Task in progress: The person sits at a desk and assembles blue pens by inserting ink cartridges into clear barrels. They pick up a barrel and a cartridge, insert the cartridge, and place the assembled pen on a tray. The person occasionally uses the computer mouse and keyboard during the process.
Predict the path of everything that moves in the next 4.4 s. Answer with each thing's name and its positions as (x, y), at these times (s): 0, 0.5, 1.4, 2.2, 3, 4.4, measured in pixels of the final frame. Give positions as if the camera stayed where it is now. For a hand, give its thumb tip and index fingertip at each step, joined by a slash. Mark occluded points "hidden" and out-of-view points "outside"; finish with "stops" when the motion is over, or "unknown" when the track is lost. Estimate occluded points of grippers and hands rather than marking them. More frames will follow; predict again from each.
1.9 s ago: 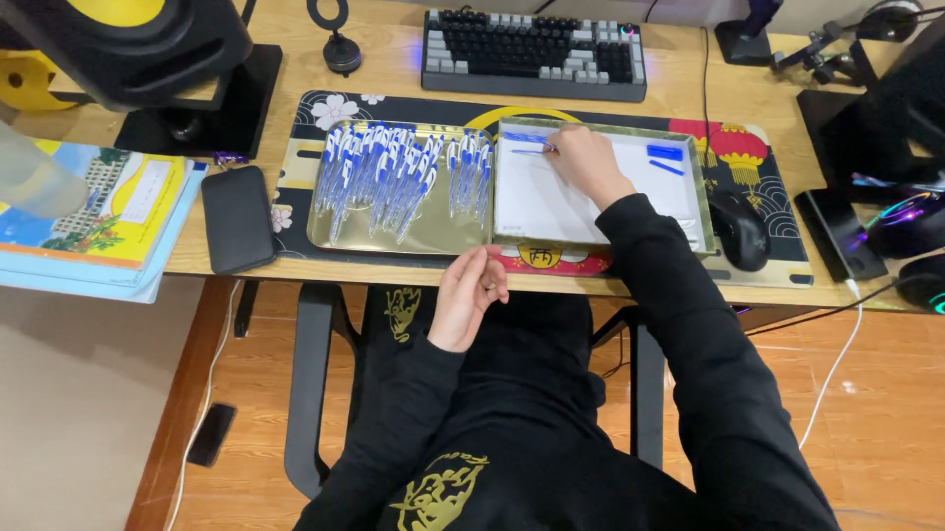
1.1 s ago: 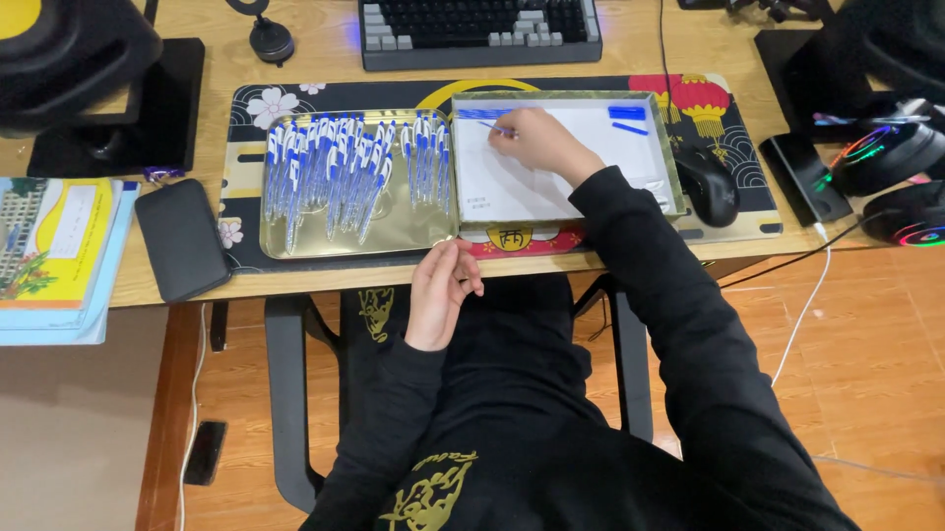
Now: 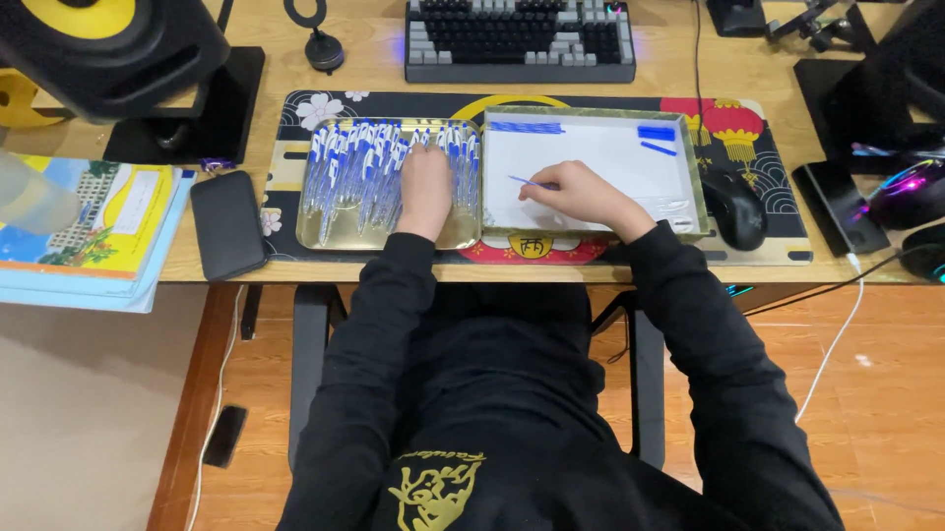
black computer mouse: (735, 209) (735, 209) (724, 189) (740, 195) stops
thin blue ink cartridge: (537, 184) (605, 204) (531, 227) hidden hidden hidden
clear-barrel blue pen: hidden (522, 212) (494, 256) (430, 210) (426, 197) hidden
left hand: (448, 173)/(437, 165) (528, 225)/(534, 216) (507, 266)/(507, 272) (435, 213)/(433, 225) (460, 67)/(440, 9) (469, 111)/(469, 69)
right hand: (521, 193)/(521, 197) (596, 201)/(581, 200) (715, 201)/(735, 163) (750, 176)/(790, 145) (485, 46)/(486, 8) (577, 28)/(589, 15)

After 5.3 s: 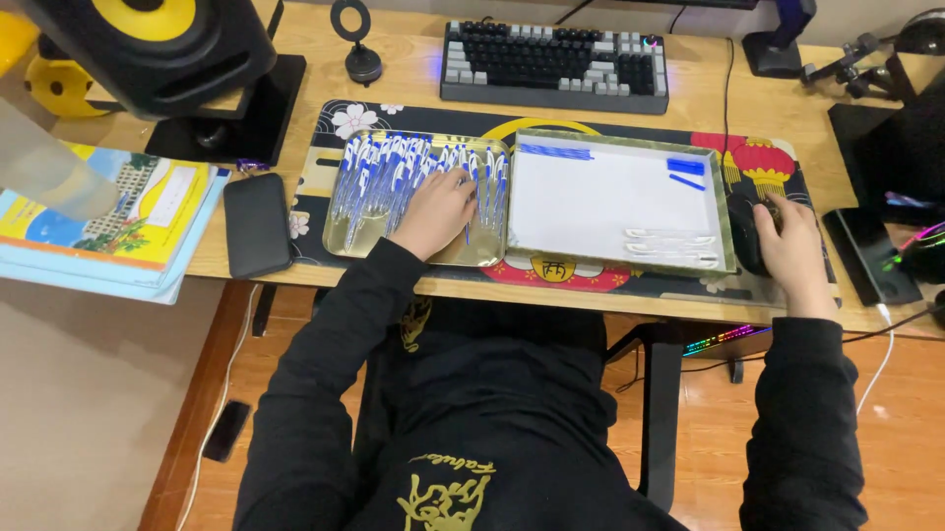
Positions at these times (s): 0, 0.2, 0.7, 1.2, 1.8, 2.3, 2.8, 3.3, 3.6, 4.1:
black computer mouse: (750, 233) (751, 229) (758, 230) (757, 231) (758, 232) (771, 249) stops
thin blue ink cartridge: hidden hidden hidden hidden hidden hidden (565, 337) (637, 333) (628, 334) (622, 352)
clear-barrel blue pen: hidden hidden hidden hidden hidden (524, 268) (541, 361) (544, 305) (548, 326) (556, 328)
left hand: (473, 199)/(474, 190) (470, 200)/(477, 185) (473, 191)/(479, 179) (456, 185)/(453, 182) (475, 191)/(469, 176) (542, 247)/(546, 246) (555, 343)/(559, 334) (540, 310)/(555, 279) (560, 323)/(565, 301) (567, 327)/(560, 304)
right hand: (759, 209)/(769, 193) (735, 232)/(756, 200) (747, 236)/(776, 211) (745, 238)/(773, 213) (745, 238)/(775, 214) (756, 255)/(734, 249) (535, 358)/(535, 354) (597, 330)/(607, 324) (585, 330)/(598, 328) (572, 334)/(575, 331)

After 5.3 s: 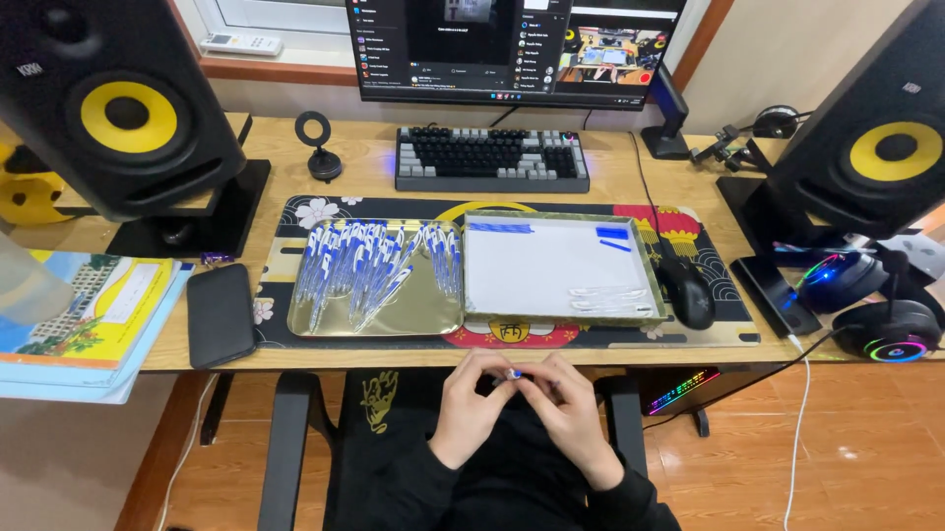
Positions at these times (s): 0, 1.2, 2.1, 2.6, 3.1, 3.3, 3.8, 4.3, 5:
thin blue ink cartridge: hidden hidden (570, 308) (569, 366) (680, 265) (641, 263) (630, 277) (616, 276) (624, 280)
clear-barrel blue pen: (515, 375) (521, 370) (525, 403) (539, 335) (631, 236) (617, 260) (597, 283) (579, 277) (611, 290)
left hand: (519, 378)/(512, 370) (525, 378)/(527, 366) (508, 371)/(507, 354) stops
right hand: (519, 380)/(514, 367) (604, 248)/(605, 237) (559, 316)/(552, 333) (516, 351)/(518, 340) (612, 245)/(616, 219) (607, 274)/(609, 259) (609, 291)/(607, 283) (594, 288)/(589, 278) (602, 275)/(594, 269)

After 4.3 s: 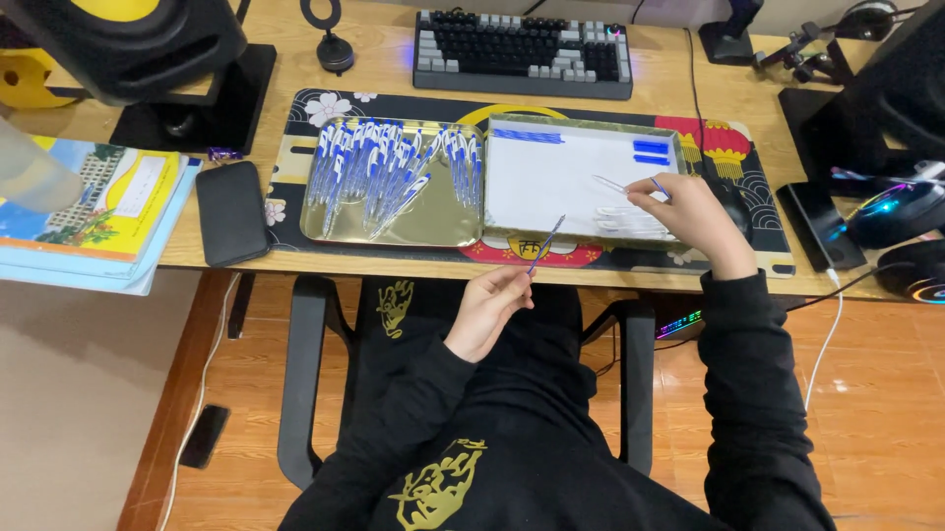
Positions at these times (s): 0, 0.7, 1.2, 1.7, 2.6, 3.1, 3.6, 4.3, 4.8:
thin blue ink cartridge: (659, 187) (668, 192) (607, 231) (656, 207) (715, 171) (652, 159) (511, 201) (610, 171) (684, 173)
clear-barrel blue pen: (617, 187) (650, 202) (600, 205) (656, 171) (717, 147) (646, 144) (503, 191) (596, 166) (648, 186)
thin blue ink cartridge: (545, 246) (538, 246) (541, 253) (542, 247) (539, 245) (540, 244) (528, 236) stops
right hand: (632, 199)/(627, 189) (643, 186)/(636, 178) (555, 233)/(549, 225) (602, 204)/(592, 198) (661, 166)/(655, 158) (623, 174)/(621, 168) (501, 221)/(515, 220) (612, 196)/(604, 178) (662, 204)/(663, 191)

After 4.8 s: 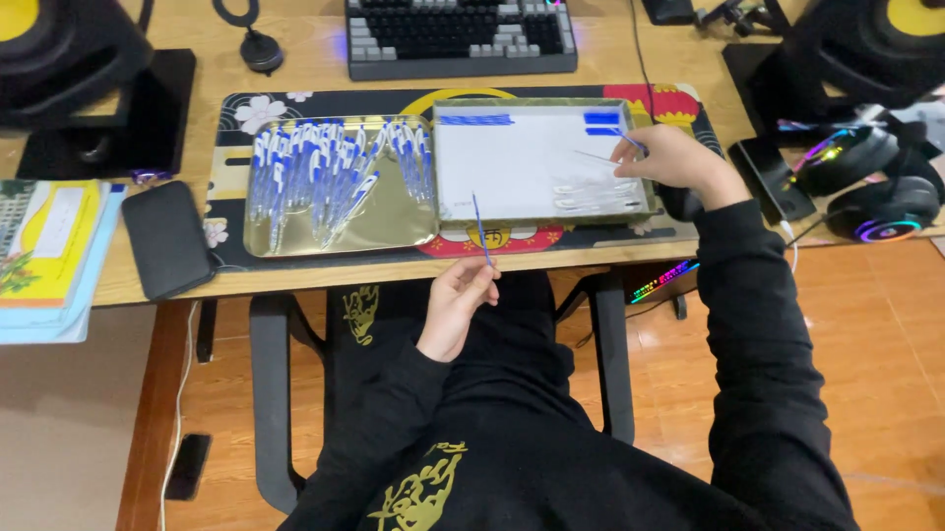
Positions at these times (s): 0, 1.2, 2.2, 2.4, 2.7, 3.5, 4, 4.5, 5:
black computer mouse: (679, 198) (679, 198) (677, 164) (669, 163) (678, 164) stops
thin blue ink cartridge: (633, 143) (463, 135) hidden hidden hidden hidden hidden hidden hidden
clear-barrel blue pen: (601, 159) hidden (593, 182) stops
thin blue ink cartridge: (481, 232) hidden (496, 260) (496, 256) (494, 257) (493, 249) (493, 247) (489, 247) (506, 245)
left hand: (490, 268)/(495, 261) (479, 262)/(492, 251) (509, 283)/(524, 277) (509, 283)/(524, 279) (506, 283)/(522, 277) (504, 283)/(517, 284) stops
right hand: (615, 177)/(615, 163) (472, 142)/(473, 135) (668, 149)/(689, 134) (657, 158)/(672, 144) (668, 157)/(687, 146) (668, 160)/(684, 149) (669, 160)/(685, 146) stops

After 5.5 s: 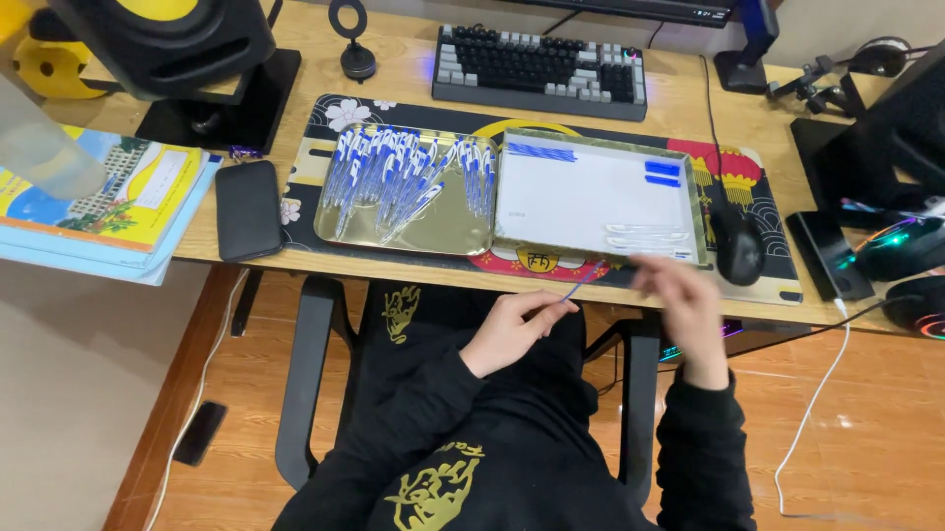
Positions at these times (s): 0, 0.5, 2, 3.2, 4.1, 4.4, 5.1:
thin blue ink cartridge: (580, 285) (759, 225) (765, 205) (583, 304) (559, 326) (570, 324) (589, 320)
clear-barrel blue pen: (412, 214) hidden (476, 223) (522, 288) (511, 274) (517, 277) (531, 296)
left hand: (564, 303)/(574, 305) (451, 201)/(451, 195) (484, 228)/(479, 209) (529, 284)/(529, 260) (522, 276)/(507, 260) (525, 281)/(509, 266) (541, 300)/(534, 287)
right hand: (650, 273)/(630, 263) (764, 225)/(744, 208) (773, 215)/(766, 202) (556, 301)/(547, 292) (538, 302)/(531, 292) (546, 301)/(537, 294) (557, 302)/(542, 299)

